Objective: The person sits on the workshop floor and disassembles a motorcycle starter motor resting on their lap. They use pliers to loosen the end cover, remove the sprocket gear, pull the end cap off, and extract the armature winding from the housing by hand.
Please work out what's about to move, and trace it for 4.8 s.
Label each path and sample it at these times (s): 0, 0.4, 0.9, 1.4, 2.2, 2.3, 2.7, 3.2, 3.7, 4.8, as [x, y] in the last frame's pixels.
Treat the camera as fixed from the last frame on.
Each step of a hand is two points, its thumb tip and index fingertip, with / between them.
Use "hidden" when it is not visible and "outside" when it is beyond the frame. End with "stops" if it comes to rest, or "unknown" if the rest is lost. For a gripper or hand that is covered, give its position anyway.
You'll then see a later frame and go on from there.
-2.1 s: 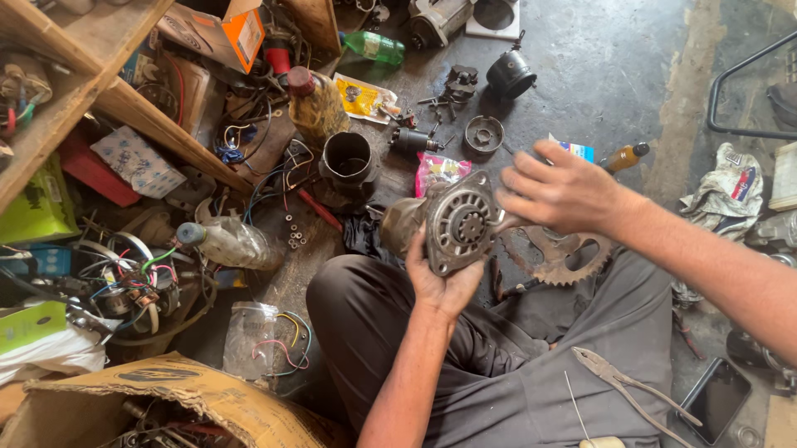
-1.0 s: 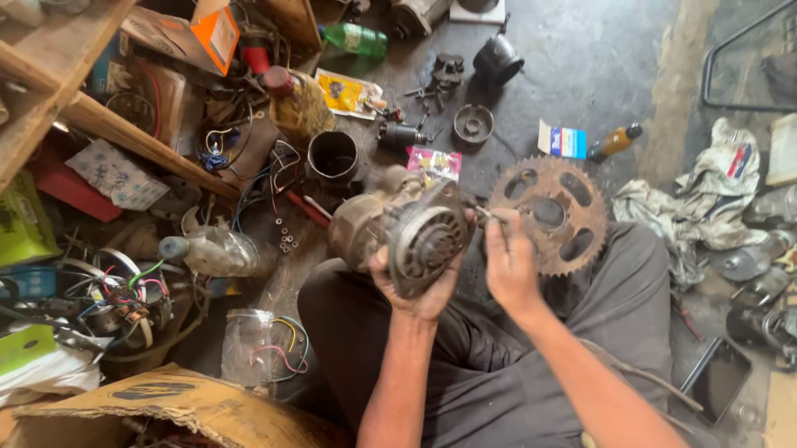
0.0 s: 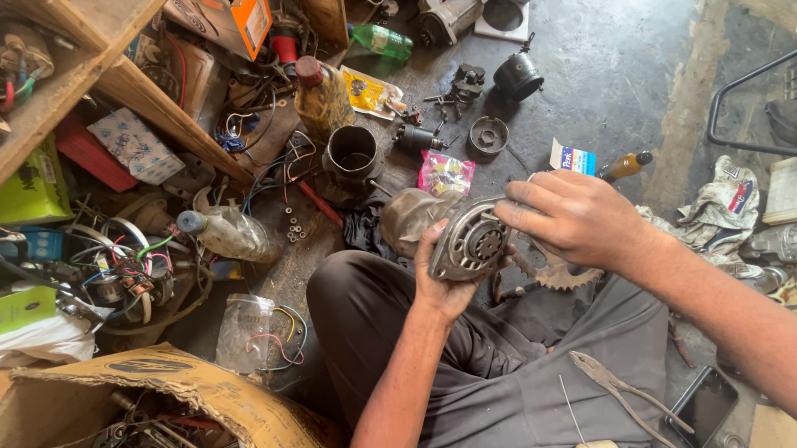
grey metal starter motor housing: [448, 233] [451, 234] [458, 236] [459, 237] [459, 238] [460, 239] [465, 240] [442, 234] [443, 233] [435, 231]
small metal hex key: [524, 189] [528, 182] [532, 185] [533, 184] [539, 190] [540, 190] [524, 232] [512, 229] [525, 231] hidden
left hand: [436, 222]/[487, 212] [443, 224]/[493, 218] [452, 226]/[498, 220] [451, 227]/[497, 219] [455, 228]/[499, 223] [456, 228]/[501, 224] [463, 230]/[508, 231] [458, 236]/[477, 234] [446, 230]/[478, 222] [454, 232]/[465, 230]
right hand: [531, 230]/[502, 208] [539, 233]/[509, 210] [547, 233]/[512, 216] [552, 233]/[517, 215] [555, 235]/[518, 217] [554, 234]/[518, 218] [531, 228]/[535, 220] [512, 232]/[526, 233] [532, 242]/[534, 230] [511, 264]/[525, 234]

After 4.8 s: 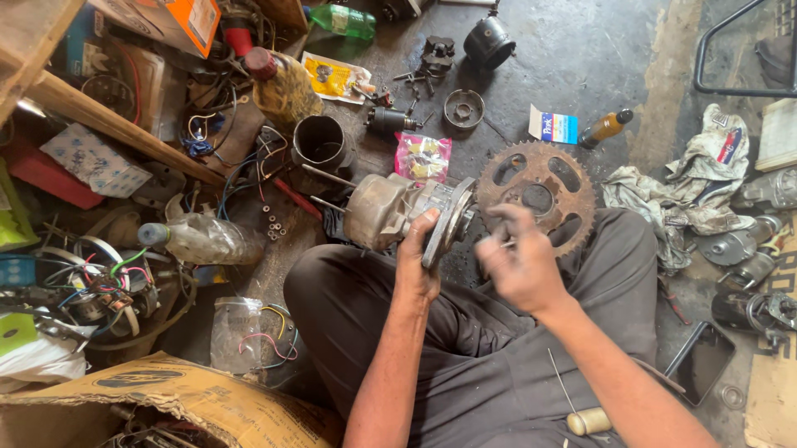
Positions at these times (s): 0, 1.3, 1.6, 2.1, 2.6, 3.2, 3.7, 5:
grey metal starter motor housing: [410, 217] [440, 237] [440, 237] [424, 226] [435, 226] [430, 227] stops
steel pliers: [656, 376] [656, 376] [656, 376] [656, 376] [656, 376] [603, 334] [568, 264] [524, 241]
left hand: [428, 215]/[441, 212] [472, 243]/[464, 227] [480, 246]/[471, 229] [407, 220]/[456, 208] [407, 217]/[463, 204] [402, 215]/[459, 204] [416, 216]/[466, 212] [423, 215]/[460, 214]
right hand: [486, 243]/[498, 210] [511, 213]/[494, 233] [512, 216]/[488, 233] [510, 380]/[506, 347] [644, 330]/[656, 311] [634, 383]/[631, 355] [621, 338]/[594, 295] [573, 280]/[549, 238]

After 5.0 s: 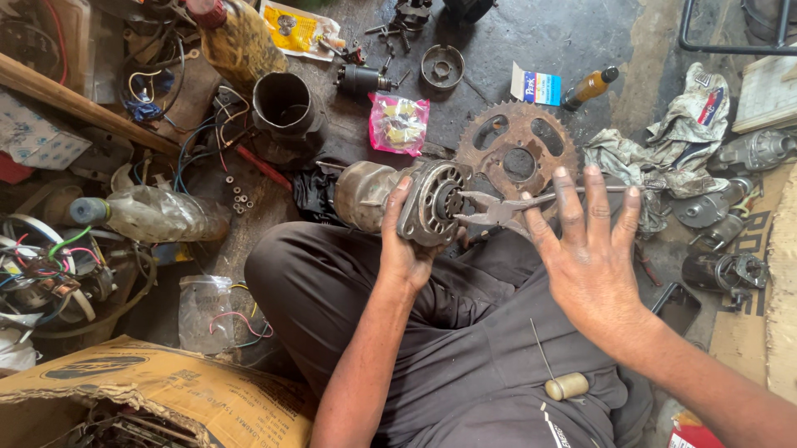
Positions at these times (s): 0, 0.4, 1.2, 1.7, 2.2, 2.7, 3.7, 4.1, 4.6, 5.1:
grey metal starter motor housing: [403, 200] [398, 200] [402, 201] [400, 203] [391, 202] [389, 203] [392, 197] [387, 199] stops
left hand: [398, 183]/[439, 181] [394, 182]/[438, 180] [401, 187]/[443, 185] [396, 190]/[437, 185] [392, 187]/[429, 178] [395, 192]/[426, 181] [362, 190]/[407, 170] [370, 191]/[415, 176] [379, 190]/[419, 181] [381, 186]/[430, 179]
right hand: [554, 248]/[530, 204] [554, 259]/[530, 213] [557, 244]/[530, 198] [546, 252]/[530, 207] [545, 261]/[523, 208] [544, 267]/[518, 211] [550, 254]/[519, 210] [563, 236]/[534, 202] [554, 244]/[536, 214] [568, 255]/[534, 209]

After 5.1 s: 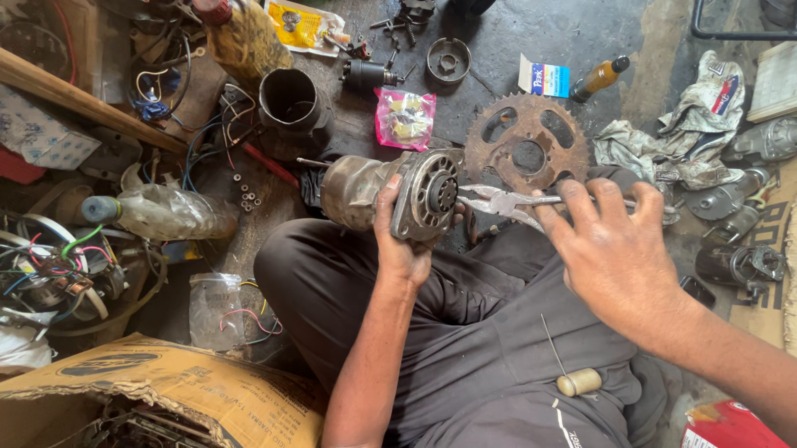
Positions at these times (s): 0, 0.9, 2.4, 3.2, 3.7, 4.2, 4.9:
grey metal starter motor housing: [394, 194] [347, 196] [365, 201] [380, 202] [389, 202] [392, 201] [399, 204]
steel pliers: [511, 205] [569, 309] stops
small metal hex key: hidden hidden [433, 230] [408, 218] [416, 214] [427, 213] [442, 214]
left hand: [389, 181]/[438, 173] [345, 197]/[375, 170] [364, 205]/[398, 177] [373, 196]/[402, 179] [388, 194]/[410, 180] [402, 195]/[419, 185] [407, 198]/[427, 191]
right hand: [580, 248]/[545, 202] [598, 240]/[654, 218] [431, 232]/[434, 212] [435, 228]/[415, 211] [448, 224]/[428, 211] [445, 214]/[438, 181] [448, 219]/[462, 198]

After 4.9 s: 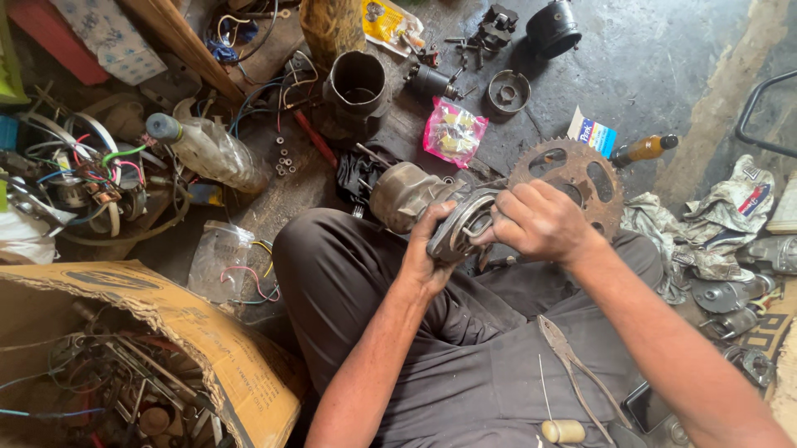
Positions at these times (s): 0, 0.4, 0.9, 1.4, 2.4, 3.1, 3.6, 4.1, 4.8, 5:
grey metal starter motor housing: [435, 209] [425, 208] [407, 202] [408, 202] [409, 197] [413, 200] [416, 202] [426, 205] [434, 208] [439, 209]
small metal hex key: [477, 229] [458, 230] [452, 219] [450, 220] [454, 216] [453, 218] [512, 182] [486, 190] [493, 199] [498, 202]
left hand: [445, 205]/[463, 204] [424, 203]/[443, 198] [408, 198]/[437, 188] [410, 199]/[433, 193] [414, 194]/[428, 193] [412, 195]/[437, 189] [401, 195]/[448, 180] [418, 195]/[464, 189] [428, 197]/[477, 197] [429, 199]/[480, 200]
right hand: [481, 235]/[502, 219] [451, 236]/[480, 214] [437, 231]/[477, 179] [446, 223]/[492, 199] [449, 215]/[477, 227] [466, 225]/[466, 207] [503, 198]/[511, 185] [516, 206]/[502, 179] [506, 204]/[514, 178] [495, 199]/[532, 183]

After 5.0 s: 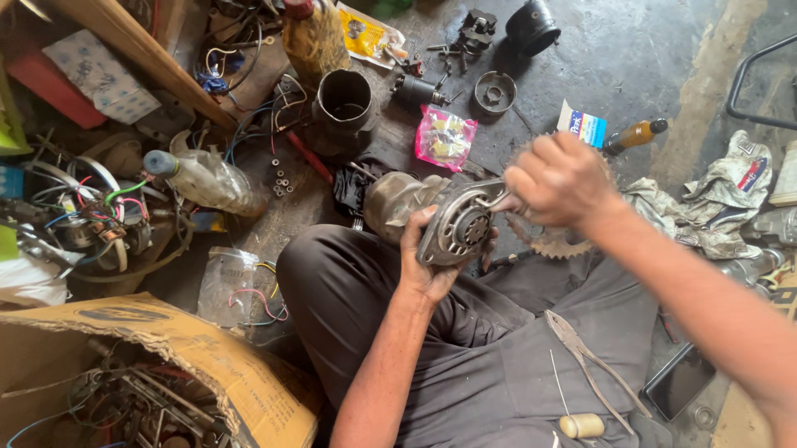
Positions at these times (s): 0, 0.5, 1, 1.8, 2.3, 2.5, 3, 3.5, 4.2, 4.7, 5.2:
grey metal starter motor housing: [435, 215] [406, 210] [415, 211] [423, 213] [430, 214] [435, 214] [435, 213] [438, 216] [437, 217] [431, 216] [430, 216]
small metal hex key: [492, 203] [464, 197] [464, 197] [488, 182] [494, 204] [497, 208] [499, 206] [498, 205] [489, 207] [490, 208] [496, 205]
left hand: [424, 207]/[475, 203] [397, 208]/[424, 198] [406, 205]/[436, 195] [417, 206]/[467, 196] [431, 210]/[473, 201] [435, 211]/[474, 208] [436, 213]/[474, 207] [433, 209]/[481, 206] [429, 207]/[480, 205] [431, 211]/[472, 206] [422, 208]/[468, 202]
right hand: [488, 200]/[523, 181] [467, 206]/[475, 191] [478, 223]/[477, 198] [522, 206]/[488, 182] [542, 209]/[502, 188] [541, 216]/[503, 194] [546, 214]/[506, 192] [536, 213]/[506, 192] [508, 226]/[500, 204] [512, 224]/[496, 203] [507, 222]/[506, 203]

